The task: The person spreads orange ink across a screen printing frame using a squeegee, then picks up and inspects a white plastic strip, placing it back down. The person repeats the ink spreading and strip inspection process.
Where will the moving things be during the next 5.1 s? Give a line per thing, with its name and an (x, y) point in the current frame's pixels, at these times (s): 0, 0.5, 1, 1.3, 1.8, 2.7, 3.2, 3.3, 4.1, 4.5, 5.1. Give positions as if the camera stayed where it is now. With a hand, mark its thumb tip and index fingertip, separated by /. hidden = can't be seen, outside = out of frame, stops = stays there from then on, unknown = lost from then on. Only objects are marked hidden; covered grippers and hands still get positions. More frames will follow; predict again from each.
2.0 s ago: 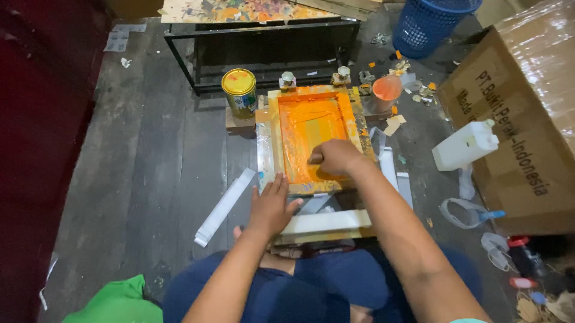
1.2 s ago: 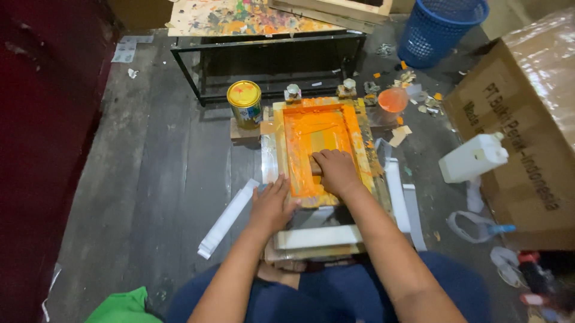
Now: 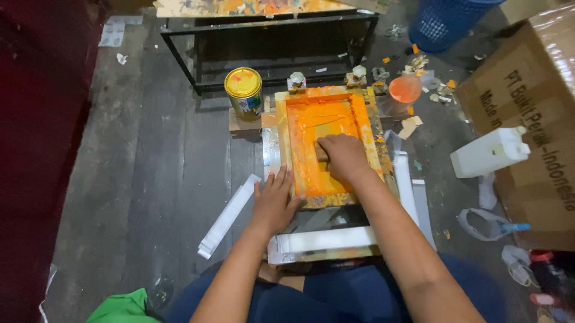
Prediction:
wooden squeegee: (323, 151) (328, 182) (323, 145) (324, 149) (328, 186) (323, 150) (327, 186) (325, 179) (321, 150) (328, 186) (321, 144)
left hand: (305, 195)/(291, 171) (306, 210)/(293, 184) (306, 194)/(292, 172) (306, 195)/(291, 171) (306, 206)/(292, 181) (305, 197)/(291, 174) (305, 206)/(292, 181) (305, 205)/(292, 179) (302, 199)/(291, 174) (302, 204)/(291, 181) (305, 193)/(293, 173)
right hand: (331, 166)/(318, 141) (340, 191)/(322, 185) (330, 155)/(320, 140) (332, 162)/(318, 141) (340, 191)/(327, 193) (330, 159)/(321, 145) (338, 196)/(331, 192) (338, 186)/(323, 181) (327, 167)/(318, 146) (337, 195)/(332, 192) (327, 153)/(321, 145)

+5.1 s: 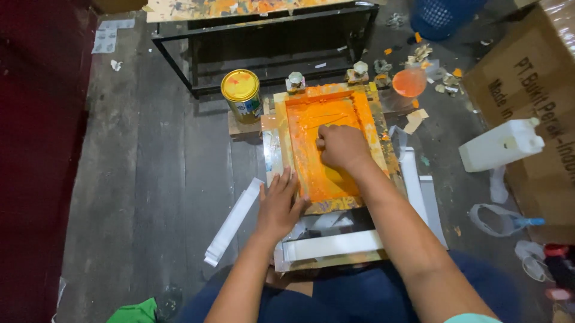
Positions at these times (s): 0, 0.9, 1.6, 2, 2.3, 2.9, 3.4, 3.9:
wooden squeegee: (323, 143) (332, 186) (326, 152) (333, 188) (333, 168) (323, 153) (333, 188) (320, 136)
left hand: (309, 194)/(295, 173) (311, 204)/(298, 180) (310, 198)/(296, 174) (310, 205)/(297, 182) (308, 203)/(297, 179) (311, 198)/(296, 175) (311, 210)/(296, 184) (309, 195)/(296, 174)
right hand: (330, 151)/(323, 143) (336, 198)/(333, 189) (330, 167)/(325, 146) (343, 199)/(334, 189) (345, 177)/(329, 167) (330, 165)/(318, 144) (341, 199)/(330, 191) (328, 146)/(316, 134)

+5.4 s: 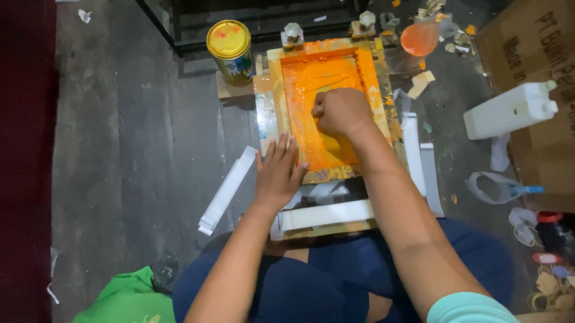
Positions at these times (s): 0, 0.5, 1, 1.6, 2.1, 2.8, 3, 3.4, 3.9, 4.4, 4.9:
wooden squeegee: (319, 109) (331, 161) (328, 110) (327, 138) (331, 153) (328, 132) (335, 137) (334, 152) (318, 100) (327, 159) (388, 151)
left hand: (307, 162)/(293, 138) (307, 182)/(293, 155) (307, 166)/(294, 143) (303, 175)/(292, 148) (306, 176)/(293, 150) (306, 165)/(293, 143) (304, 169)/(292, 145) (305, 177)/(291, 151) (307, 164)/(292, 142) (303, 177)/(292, 152) (300, 182)/(285, 155)
right hand: (328, 119)/(321, 114) (339, 167)/(327, 155) (337, 120)/(325, 108) (334, 147)/(327, 133) (341, 150)/(330, 153) (324, 136)/(324, 119) (331, 144)/(330, 126) (338, 158)/(330, 148) (323, 108)/(321, 108) (334, 166)/(328, 162) (389, 159)/(370, 141)

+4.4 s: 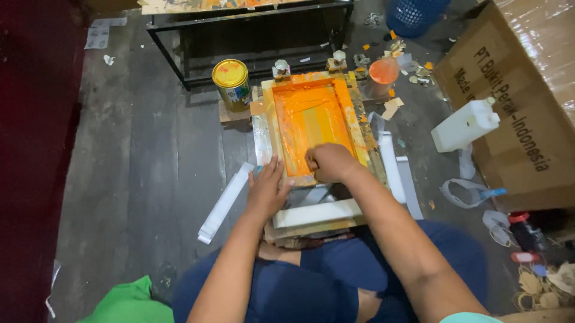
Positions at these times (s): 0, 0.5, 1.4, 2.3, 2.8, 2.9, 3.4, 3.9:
wooden squeegee: (313, 163) (364, 155) (371, 141) (376, 123) (375, 126) (374, 127) (363, 156) (369, 155)
orange-inked screen printing frame: (312, 127) (314, 128) (317, 121) (316, 113) (317, 114) (316, 114) (314, 131) (316, 128)
translucent white plastic strip: hidden hidden (323, 180) (314, 177) (323, 178) (324, 177) (315, 187) (301, 185)
left hand: (293, 181)/(283, 161) (291, 187)/(278, 165) (286, 181)/(266, 178) (314, 197)/(317, 185) (307, 198)/(314, 193) (304, 198)/(313, 191) (274, 189)/(272, 180) (279, 193)/(273, 185)
right hand: (321, 173)/(315, 169) (368, 166)/(350, 150) (356, 168)/(355, 145) (360, 152)/(368, 130) (359, 155)/(367, 133) (359, 155)/(366, 133) (353, 176)/(348, 150) (331, 218)/(324, 189)

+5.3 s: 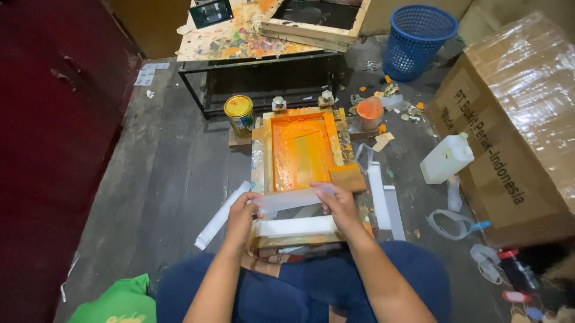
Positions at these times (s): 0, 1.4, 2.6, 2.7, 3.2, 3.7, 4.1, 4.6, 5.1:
translucent white plastic strip: (291, 198) (290, 192) (306, 191) (309, 193) (324, 211) (323, 210) (310, 206) (289, 200) (283, 193)
left hand: (257, 208)/(263, 199) (254, 194)/(255, 188) (266, 199)/(267, 191) (267, 200)/(268, 192) (286, 215)/(283, 206) (287, 215)/(285, 206) (272, 208)/(272, 202) (251, 204)/(251, 196) (243, 193)/(234, 186)
right hand: (318, 190)/(313, 187) (325, 189)/(323, 186) (334, 185)/(345, 168) (332, 188)/(333, 171) (290, 211)/(286, 200) (294, 208)/(291, 201) (300, 203)/(296, 198) (310, 198)/(307, 190) (320, 191)/(315, 185)

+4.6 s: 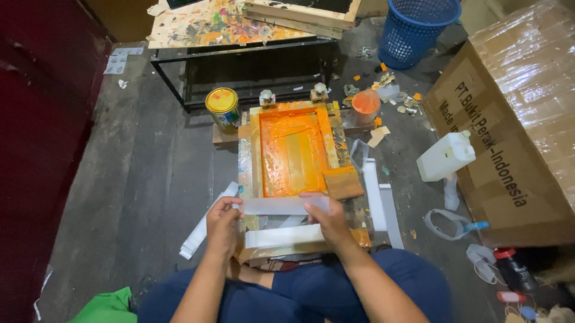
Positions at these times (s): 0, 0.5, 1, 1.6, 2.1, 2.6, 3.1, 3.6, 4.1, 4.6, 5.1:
translucent white plastic strip: (283, 205) (277, 200) (256, 220) (258, 221) (276, 209) (294, 202) (280, 205) (206, 205) (212, 216) (210, 219) (216, 218)
left hand: (242, 211)/(242, 203) (232, 202)/(223, 194) (279, 221)/(284, 203) (279, 219)/(281, 209) (271, 215)/(271, 203) (260, 211)/(259, 197) (235, 212)/(237, 200) (183, 223)/(185, 215) (188, 238)/(189, 232) (189, 252)/(179, 237) (201, 245)/(191, 237)
right hand: (307, 204)/(303, 195) (317, 197)/(311, 189) (297, 217)/(294, 209) (298, 218)/(297, 209) (318, 199)/(317, 193) (334, 194)/(334, 188) (319, 202)/(323, 193) (230, 193)/(228, 187) (224, 192)/(219, 188) (225, 195)/(224, 186) (229, 197)/(233, 183)

